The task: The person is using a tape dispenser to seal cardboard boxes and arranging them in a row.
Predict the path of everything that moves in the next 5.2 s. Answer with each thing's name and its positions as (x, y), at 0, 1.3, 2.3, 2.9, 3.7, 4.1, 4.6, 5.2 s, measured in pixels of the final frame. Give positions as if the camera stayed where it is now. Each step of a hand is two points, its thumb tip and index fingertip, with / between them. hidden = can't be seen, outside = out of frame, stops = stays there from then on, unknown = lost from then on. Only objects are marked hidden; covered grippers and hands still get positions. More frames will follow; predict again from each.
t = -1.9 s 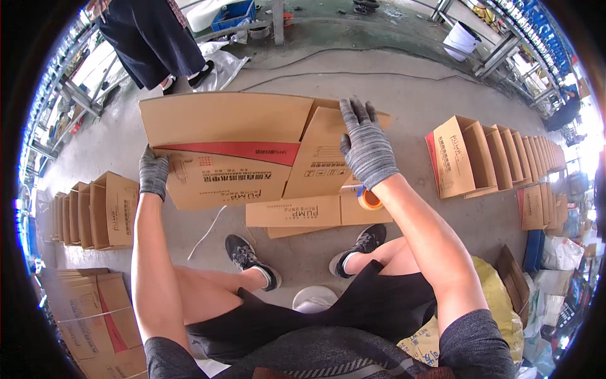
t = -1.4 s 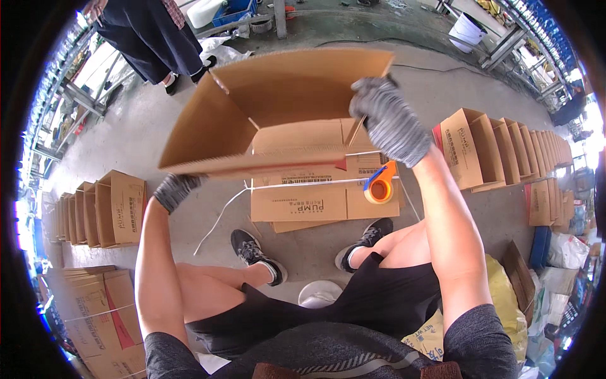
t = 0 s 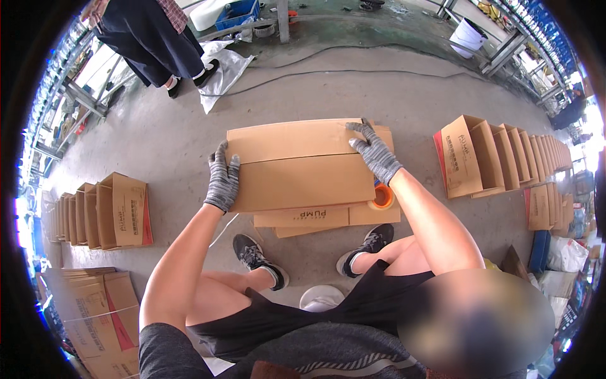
brown PUMP cardboard box: (298, 165) (295, 164) (280, 166) (280, 166) (280, 166) (287, 164) (302, 162) (314, 155)
blue and orange tape dispenser: (381, 195) (374, 108) (335, 146) (316, 148) (314, 151) (357, 145) (420, 147) (391, 160)
left hand: (234, 158)/(225, 143) (238, 158)/(229, 141) (299, 149)/(315, 155) (206, 162)/(211, 166) (222, 147)/(225, 142) (234, 154)/(239, 146) (245, 162)/(237, 145) (248, 163)/(237, 146)
right hand: (351, 143)/(349, 126) (389, 109)/(383, 89) (344, 142)/(335, 136) (324, 149)/(319, 138) (312, 149)/(319, 139) (360, 144)/(370, 134) (415, 147)/(414, 136) (366, 166)/(371, 168)

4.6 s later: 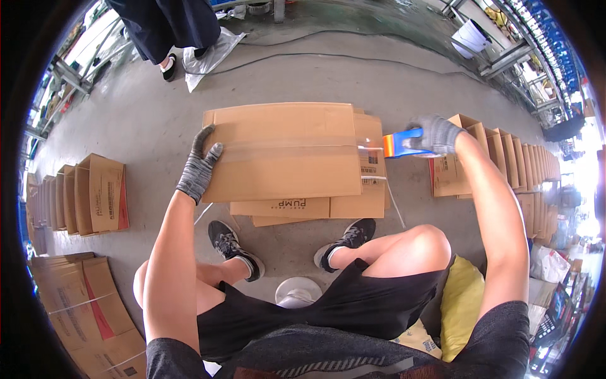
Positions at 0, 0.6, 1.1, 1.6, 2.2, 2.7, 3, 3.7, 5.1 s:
brown PUMP cardboard box: (281, 153) (296, 144) (279, 151) (279, 151) (486, 116) (445, 159) (449, 167) (469, 152) (460, 154)
blue and orange tape dispenser: (413, 144) (379, 153) (369, 168) (369, 168) (369, 168) (369, 168) (369, 168) (369, 168) (363, 145)
white plastic strap: hidden hidden hidden hidden (319, 147) (319, 147) (319, 147) (319, 147) (295, 151)
row of interlocked cardboard boxes: (507, 159) (507, 159) (507, 159) (507, 159) (507, 159) (507, 159) (525, 175) (509, 152) (508, 157)
left hand: (222, 146)/(214, 127) (225, 148)/(214, 129) (229, 147)/(219, 127) (212, 139)/(203, 138) (370, 103)/(363, 80) (277, 175)/(273, 154) (270, 177)/(267, 162) (246, 186)/(242, 175) (281, 162)/(277, 157)
right hand: (408, 143)/(408, 130) (352, 156)/(356, 159) (248, 111)/(255, 91) (345, 117)/(350, 107) (533, 231)/(542, 189) (408, 174)/(410, 165) (404, 153)/(408, 150) (431, 150)/(435, 144) (358, 153)/(359, 143)

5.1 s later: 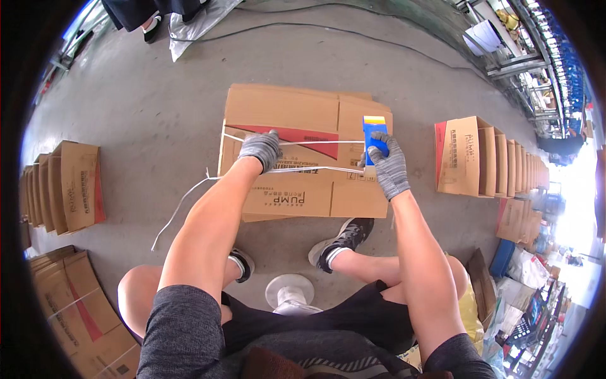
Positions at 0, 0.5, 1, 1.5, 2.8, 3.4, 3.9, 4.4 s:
blue and orange tape dispenser: (376, 140) (328, 150) (362, 183) (415, 154) (371, 176) stops
knotted white plastic strap: (210, 177) (210, 177) (219, 187) (123, 234) (148, 225) stops
white plastic strap: (298, 143) (291, 158) (265, 199) (206, 160) stops
left hand: (277, 150)/(272, 143) (294, 165)/(288, 163) (264, 185)/(261, 174) (93, 226)/(92, 223) (242, 163)/(233, 156) (221, 170)/(219, 166) (224, 166)/(215, 160) (235, 158)/(223, 153)
right hand: (370, 150)/(372, 138) (328, 162)/(329, 146) (356, 197)/(352, 177) (408, 160)/(409, 131) (357, 195)/(355, 190) (350, 187)/(352, 188) stops

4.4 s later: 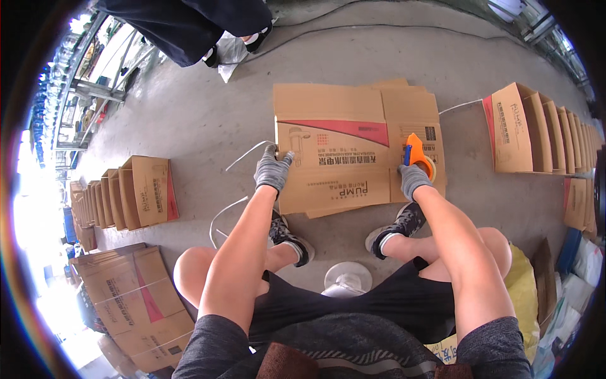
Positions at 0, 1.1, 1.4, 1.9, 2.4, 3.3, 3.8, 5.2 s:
brown PUMP cardboard box: (356, 147) (287, 108) (281, 113) (291, 99) (320, 105) (321, 129) (325, 131) (317, 130)
blue and orange tape dispenser: (418, 158) (420, 177) (420, 177) (420, 177) (420, 177) (420, 177) (420, 177) (369, 110)
left hand: (285, 153)/(275, 150) (186, 148)/(186, 131) (189, 149)/(188, 134) (231, 160)/(226, 125) (236, 151)/(244, 125) (246, 122)/(234, 103) (250, 128)/(241, 107) (269, 116)/(274, 108)
right hand: (403, 174)/(401, 172) (394, 71)/(394, 32) (394, 90)/(385, 65) (396, 124)/(387, 129) (369, 132)/(345, 120) (392, 104)/(388, 80) (392, 111)/(397, 85) (374, 111)/(372, 102)

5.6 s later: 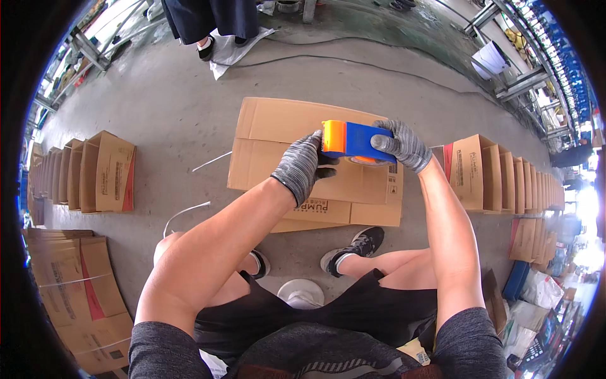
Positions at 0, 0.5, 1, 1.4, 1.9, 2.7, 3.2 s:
blue and orange tape dispenser: (358, 142) (359, 138) (363, 135) (343, 133) (311, 135) stops
left hand: (321, 130)/(333, 138) (340, 151)/(337, 137) (340, 135)/(338, 129) (273, 120)/(280, 123) (216, 133)/(220, 134) (241, 155)/(247, 153) (244, 131)/(244, 120)
right hand: (373, 142)/(370, 144) (374, 134)/(372, 142) (382, 127)/(363, 123) (358, 134)/(359, 132) (316, 136)/(337, 129) (320, 138)/(341, 133) (313, 137)/(335, 134)

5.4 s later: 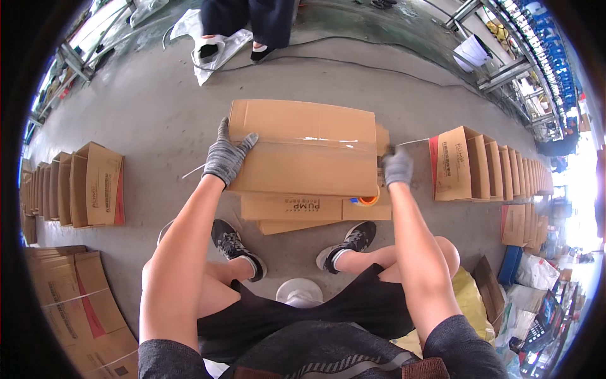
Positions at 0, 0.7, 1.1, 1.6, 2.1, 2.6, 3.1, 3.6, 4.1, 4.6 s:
brown PUMP cardboard box: (459, 164) (459, 164) (459, 164) (459, 164) (459, 164) (459, 164) (523, 158) (489, 163) (499, 174) (499, 174)
brown PUMP cardboard box: (303, 148) (322, 147) (358, 79) (482, 162) (468, 179) (468, 176) (472, 162) (460, 168) (476, 176) (476, 176)
blue and orange tape dispenser: (365, 198) (365, 198) (365, 198) (365, 198) (365, 198) (365, 198) (365, 198) (365, 198) (365, 198) (381, 183)
row of interlocked cardboard boxes: (511, 172) (511, 172) (511, 172) (511, 172) (511, 172) (511, 172) (542, 157) (511, 162) (521, 174) (521, 174)
left hand: (255, 137)/(226, 118) (258, 122)/(255, 140) (197, 83)/(225, 80) (423, 109)/(428, 93) (306, 161)/(307, 144) (274, 165)/(285, 148) (279, 172)/(288, 153) (283, 160)/(286, 145) (264, 174)/(258, 166) (265, 164)/(261, 162)
right hand: (382, 153)/(386, 152) (383, 122)/(388, 115) (482, 99)/(451, 81) (491, 229)/(495, 230) (421, 197)/(425, 187) (452, 191)/(455, 184) (439, 155)/(442, 147) (441, 166)/(451, 153) (420, 161)/(420, 154) (372, 202)/(371, 193)

